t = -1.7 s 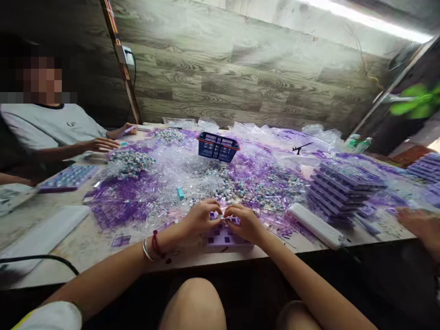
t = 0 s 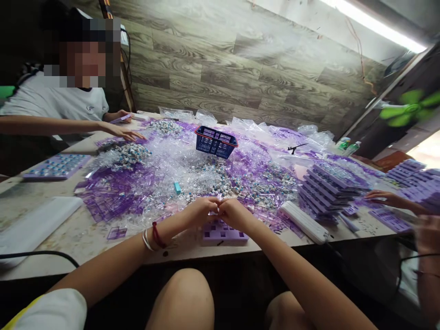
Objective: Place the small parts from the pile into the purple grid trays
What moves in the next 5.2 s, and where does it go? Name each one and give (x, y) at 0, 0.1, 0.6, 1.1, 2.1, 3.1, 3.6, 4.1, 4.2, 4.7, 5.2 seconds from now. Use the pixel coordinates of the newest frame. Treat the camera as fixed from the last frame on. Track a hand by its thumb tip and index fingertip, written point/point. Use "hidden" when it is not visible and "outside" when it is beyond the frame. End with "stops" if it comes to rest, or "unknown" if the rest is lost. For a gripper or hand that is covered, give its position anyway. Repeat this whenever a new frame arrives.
small clear plastic bag of parts: (219, 207) (219, 204) (226, 205) (225, 206) (226, 211) (226, 212) (227, 213) (222, 213) (221, 213) stops
left hand: (219, 216)/(220, 218) (219, 216)/(220, 215) (216, 217)/(219, 215) (216, 218)/(220, 218) (218, 214)/(221, 210) outside unknown
right hand: (222, 214)/(217, 221) (222, 214)/(217, 222) (235, 198)/(230, 195) (229, 197)/(226, 197) (233, 207)/(228, 206) (236, 209)/(232, 203) (235, 204)/(232, 199) (234, 213)/(228, 211) (234, 217)/(227, 217) (231, 216)/(223, 219) (231, 214)/(222, 218)

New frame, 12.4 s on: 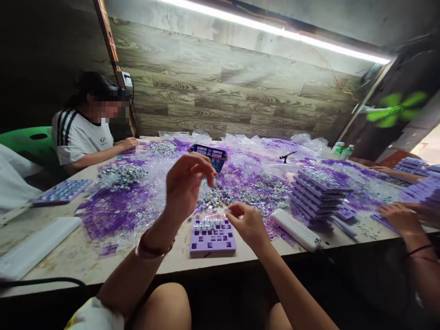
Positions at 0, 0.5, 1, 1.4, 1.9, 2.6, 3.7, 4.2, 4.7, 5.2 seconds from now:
left hand: (204, 177)/(208, 179) (204, 218)/(211, 217) (209, 228)/(213, 224) (212, 229)/(213, 224) (211, 227)/(214, 222) (213, 228)/(213, 228) stops
right hand: (229, 216)/(228, 213) (224, 229)/(221, 229) (217, 228)/(212, 224) (218, 227)/(213, 224) (218, 227)/(213, 225) (217, 226)/(215, 234) (214, 227)/(209, 227) (224, 207)/(220, 202) (223, 206)/(220, 205) (228, 222)/(221, 221)

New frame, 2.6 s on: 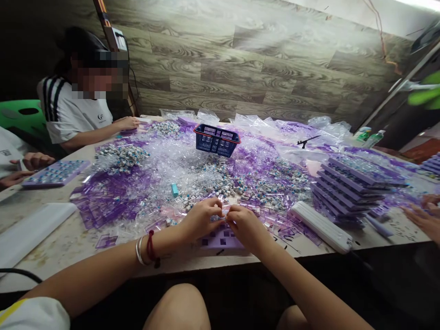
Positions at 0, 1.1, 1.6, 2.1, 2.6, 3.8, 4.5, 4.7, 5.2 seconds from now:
left hand: (224, 220)/(224, 221) (219, 218)/(223, 216) (221, 221)/(224, 218) (220, 221)/(222, 219) (221, 221)/(223, 217) (222, 221)/(229, 206) (221, 221)/(229, 206) (221, 220)/(229, 206) (218, 221)/(227, 211)
right hand: (230, 218)/(226, 227) (226, 220)/(219, 219) (236, 197)/(231, 190) (234, 194)/(230, 193) (241, 214)/(233, 213) (232, 218)/(226, 221) (234, 214)/(226, 213) (234, 214)/(225, 213) (232, 195)/(225, 193)

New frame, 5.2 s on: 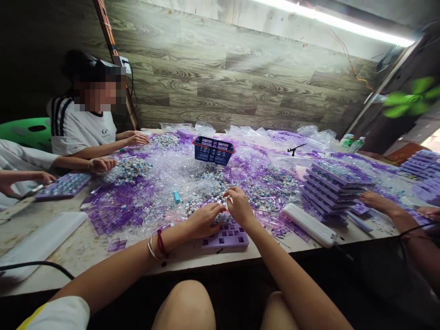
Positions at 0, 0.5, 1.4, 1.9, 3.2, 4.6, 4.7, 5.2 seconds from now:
purple grid tray: (224, 234) (224, 234) (224, 234) (224, 234) (224, 234) (224, 234) (214, 235) (215, 228)
left hand: (217, 224)/(225, 214) (211, 226)/(220, 220) (211, 222)/(216, 218) (210, 223)/(220, 218) (222, 221)/(221, 225) (219, 222)/(221, 219) stops
right hand: (229, 199)/(223, 198) (222, 196)/(217, 193) (238, 221)/(233, 223) (236, 221)/(232, 220) (226, 220)/(222, 227) (224, 216)/(228, 212) (222, 217)/(228, 210) (220, 216)/(224, 214)

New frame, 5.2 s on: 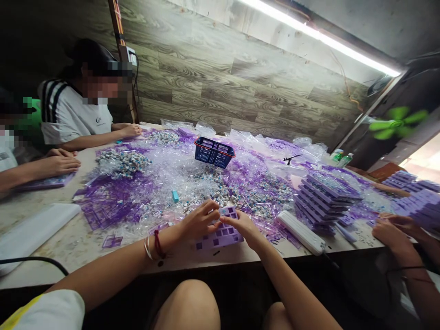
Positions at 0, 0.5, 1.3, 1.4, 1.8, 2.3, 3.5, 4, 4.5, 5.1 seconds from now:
purple grid tray: (219, 230) (218, 230) (212, 242) stops
left hand: (219, 220)/(218, 222) (221, 224)/(222, 208) (218, 235)/(211, 225) (218, 234)/(212, 224) (217, 231)/(212, 221) (210, 207)/(209, 209) (216, 217)/(219, 217) stops
right hand: (220, 218)/(222, 216) (221, 219)/(223, 213) (233, 208)/(226, 205) (230, 207)/(224, 204) (221, 206)/(221, 206) (226, 205)/(223, 203) (227, 230)/(223, 231) (226, 229)/(221, 232) (229, 224)/(224, 225) (226, 224)/(223, 229)

